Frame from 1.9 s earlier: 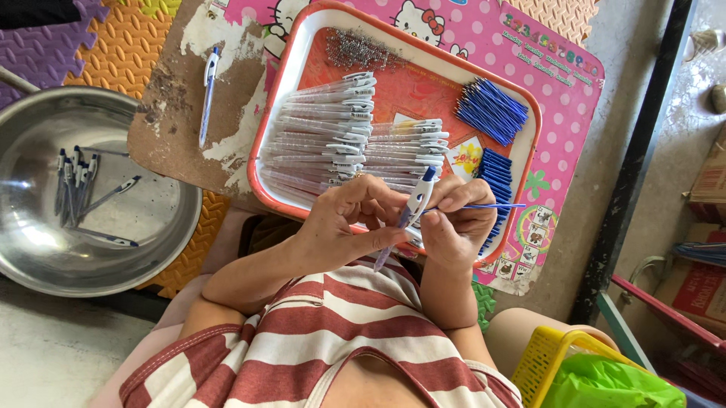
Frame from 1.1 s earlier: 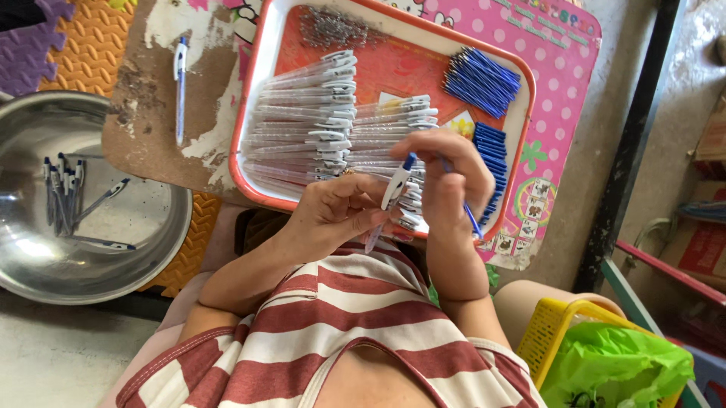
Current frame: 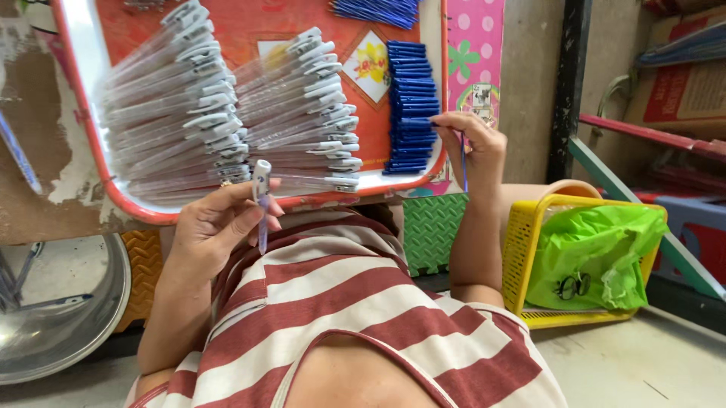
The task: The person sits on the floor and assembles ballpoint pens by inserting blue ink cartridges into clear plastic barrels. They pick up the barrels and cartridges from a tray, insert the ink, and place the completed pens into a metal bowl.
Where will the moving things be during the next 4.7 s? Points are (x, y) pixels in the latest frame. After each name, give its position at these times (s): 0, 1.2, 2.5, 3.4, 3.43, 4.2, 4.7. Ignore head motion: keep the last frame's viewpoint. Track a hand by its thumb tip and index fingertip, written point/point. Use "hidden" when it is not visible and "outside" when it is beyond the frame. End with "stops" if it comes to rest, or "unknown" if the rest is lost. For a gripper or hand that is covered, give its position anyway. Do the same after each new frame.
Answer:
clear pen barrel with white clip: (262, 204) (284, 176) (297, 180) outside outside (305, 158) hidden
clear pen barrel with white clip: (16, 153) (16, 153) (16, 153) (16, 153) (16, 153) (16, 153) (14, 98)
thin blue ink cartridge: (464, 164) (365, 198) (377, 199) (406, 16) (404, 16) (374, 185) (415, 177)
thin blue ink cartridge: hidden hidden (308, 173) outside outside hidden hidden
left hand: (262, 213)/(273, 185) (274, 195)/(272, 176) (282, 185)/(283, 177) outside outside outside (27, 125)/outside
right hand: (436, 123)/(436, 119) (317, 197)/(310, 185) (330, 171)/(327, 164) outside outside (345, 161)/(340, 146) (427, 162)/(380, 169)

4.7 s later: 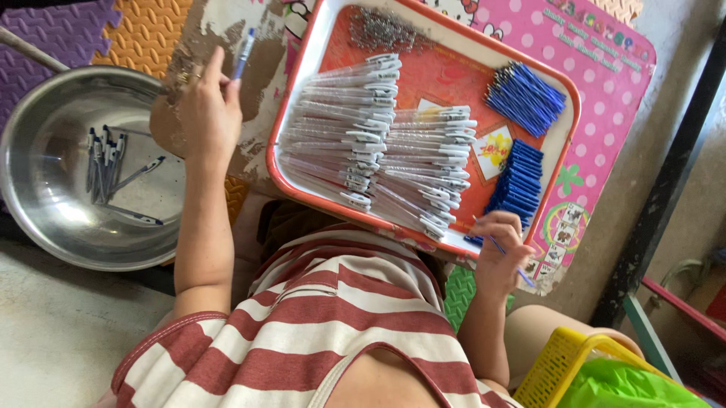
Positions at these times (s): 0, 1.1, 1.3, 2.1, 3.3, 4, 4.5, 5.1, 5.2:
clear pen barrel with white clip: (240, 63) (430, 208) (432, 218) (440, 228) (437, 234) (433, 227) (441, 226) (411, 206) (414, 206)
thin blue ink cartridge: (505, 252) (499, 242) (501, 241) (506, 251) (520, 231) (541, 243) (533, 251) (586, 257) (568, 262)
blue pen plunger: (251, 33) (447, 165) (449, 174) (462, 198) hidden (466, 209) (474, 215) (539, 209) (526, 212)
left hand: (236, 83)/(224, 49) (411, 224)/(426, 197) (416, 233)/(427, 198) (427, 253)/(435, 217) (420, 238)/(441, 220) (404, 227)/(432, 220) (407, 233)/(435, 220) (373, 216)/(397, 199) (373, 216)/(395, 199)
right hand: (525, 244)/(474, 232) (438, 219)/(464, 226) (442, 222)/(468, 229) (445, 235)/(471, 242) (477, 213)/(465, 199) (508, 197)/(477, 195) (496, 209)/(481, 208) (558, 213)/(563, 209) (544, 219)/(548, 220)

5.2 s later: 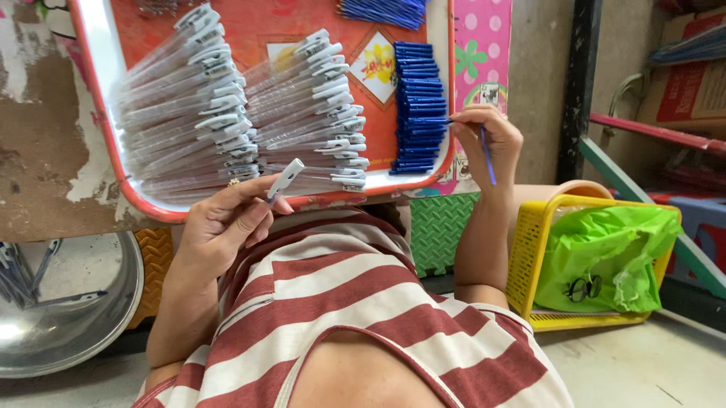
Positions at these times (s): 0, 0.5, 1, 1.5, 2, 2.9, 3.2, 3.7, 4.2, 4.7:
clear pen barrel with white clip: (279, 187) (287, 183) (309, 165) (226, 100) (151, 89) outside outside (296, 87) (310, 155) hidden
thin blue ink cartridge: (487, 154) (473, 159) (402, 157) (358, 167) (370, 169) (429, 5) (418, 8) (377, 140) (370, 177) (420, 171)
thin blue ink cartridge: hidden hidden hidden (293, 150) (305, 138) outside hidden hidden hidden hidden
left hand: (262, 208)/(277, 179) (273, 204)/(287, 172) (249, 236)/(290, 150) (208, 118)/(220, 99) (159, 112)/(162, 103) outside outside (242, 102)/(226, 65) outside (96, 254)/(92, 256)
right hand: (448, 121)/(453, 119) (451, 123)/(448, 119) (351, 131)/(341, 124) (316, 154)/(312, 146) (328, 143)/(328, 136) outside outside (326, 105)/(322, 88) (345, 157)/(337, 144) (423, 158)/(382, 137)

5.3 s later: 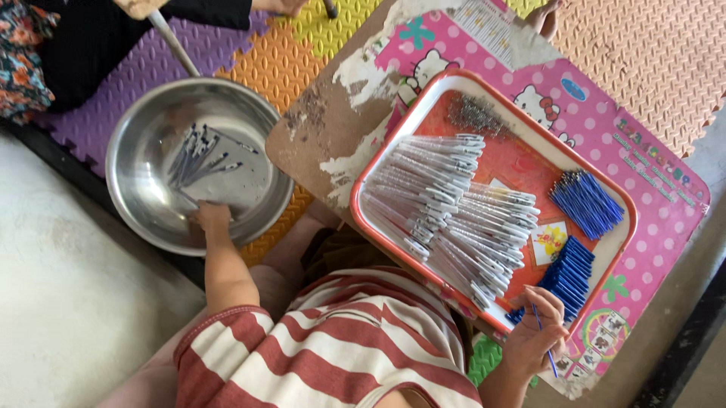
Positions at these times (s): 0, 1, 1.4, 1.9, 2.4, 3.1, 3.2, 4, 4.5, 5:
clear pen barrel with white clip: hidden hidden hidden hidden hidden (320, 118) (315, 115) (428, 188) (462, 209) (473, 223)
thin blue ink cartridge: (544, 340) (542, 343) (534, 342) (543, 346) (556, 355) (551, 355) (554, 353) (559, 306) (541, 290) (531, 291)
bunch of blue and white pens: (202, 159) (211, 162) (228, 173) (177, 130) (349, 113) (347, 131) stops
blue pen plunger: hidden hidden hidden hidden hidden (340, 99) (334, 93) (447, 152) (486, 173) (500, 190)
left hand: (221, 202)/(200, 200) (226, 182)/(200, 146) (234, 186)/(214, 168) (194, 138)/(177, 114) (351, 130)/(347, 92) (310, 134)/(313, 110) (306, 128)/(308, 108) (420, 206)/(430, 188) (461, 220)/(471, 204) (470, 237)/(480, 216)
right hand: (561, 332)/(525, 296) (550, 315)/(515, 284) (541, 313)/(507, 283) (553, 319)/(520, 288) (568, 344)/(538, 309) (570, 351)/(540, 313) (581, 362)/(542, 314) (520, 284)/(525, 283) (504, 272)/(509, 273) (505, 279)/(510, 281)

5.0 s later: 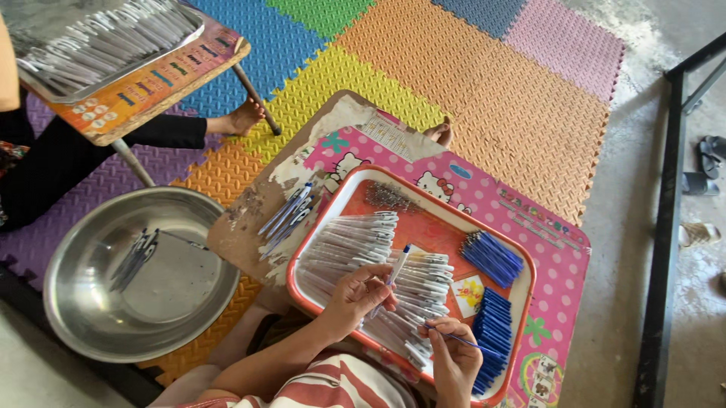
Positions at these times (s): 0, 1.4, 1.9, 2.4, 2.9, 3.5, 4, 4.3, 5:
clear pen barrel with white clip: (390, 280) (396, 305) (401, 322) (410, 330) (411, 331) (402, 324) (402, 350) (397, 349) (378, 328)
thin blue ink cartridge: (454, 337) (483, 371) (461, 354) (471, 344) (474, 359) (464, 326) (483, 302) (540, 301) (529, 388)
blue pen plunger: (406, 249) (408, 266) (415, 289) (428, 300) (428, 296) (424, 295) (447, 300) (508, 297) hidden
left hand: (388, 292)/(395, 273) (389, 318)/(401, 301) (398, 341)/(404, 312) (406, 354)/(411, 322) (409, 357)/(411, 323) (396, 336)/(407, 318) (394, 355)/(412, 343) (388, 356)/(406, 344) (374, 334)/(387, 318)
right hand: (432, 330)/(435, 331) (437, 343)/(448, 351) (419, 333)/(436, 339) (424, 334)/(444, 337) (424, 331)/(443, 344) (453, 317)/(431, 285) (473, 276)/(445, 284) (543, 291)/(518, 284) (501, 368)/(501, 364)

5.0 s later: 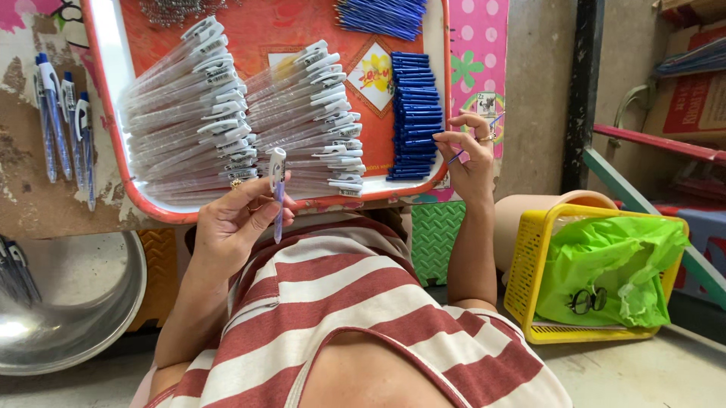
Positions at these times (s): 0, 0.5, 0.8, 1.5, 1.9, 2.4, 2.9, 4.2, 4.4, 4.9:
clear pen barrel with white clip: (278, 195) (289, 198) (311, 201) (246, 148) (183, 137) (149, 134) hidden (244, 28) (274, 74) hidden
thin blue ink cartridge: (471, 142) (476, 157) (381, 171) (369, 169) (378, 169) (392, 174) (402, 163) (402, 61) (357, 91) hidden
thin blue ink cartridge: hidden hidden hidden hidden (308, 154) (325, 148) (342, 143) hidden hidden hidden
blue and white ballpoint pen: hidden hidden hidden hidden hidden hidden hidden (14, 122) (14, 122) (33, 124)
left hand: (277, 205)/(283, 176) (289, 209)/(292, 179) (303, 215)/(305, 199) (266, 159)/(265, 139) (205, 148)/(213, 129) (182, 147)/(182, 132) (255, 108)/(257, 106) (261, 51)/(264, 38) (300, 94)/(298, 79) (48, 147)/(27, 128)
right hand: (438, 138)/(436, 135) (442, 157)/(441, 142) (349, 170)/(338, 145) (332, 157)/(325, 153) (341, 154)/(334, 149) (353, 155)/(350, 148) (372, 147)/(373, 141) (369, 39)/(363, 31) (315, 103)/(309, 77) (332, 127)/(325, 115)

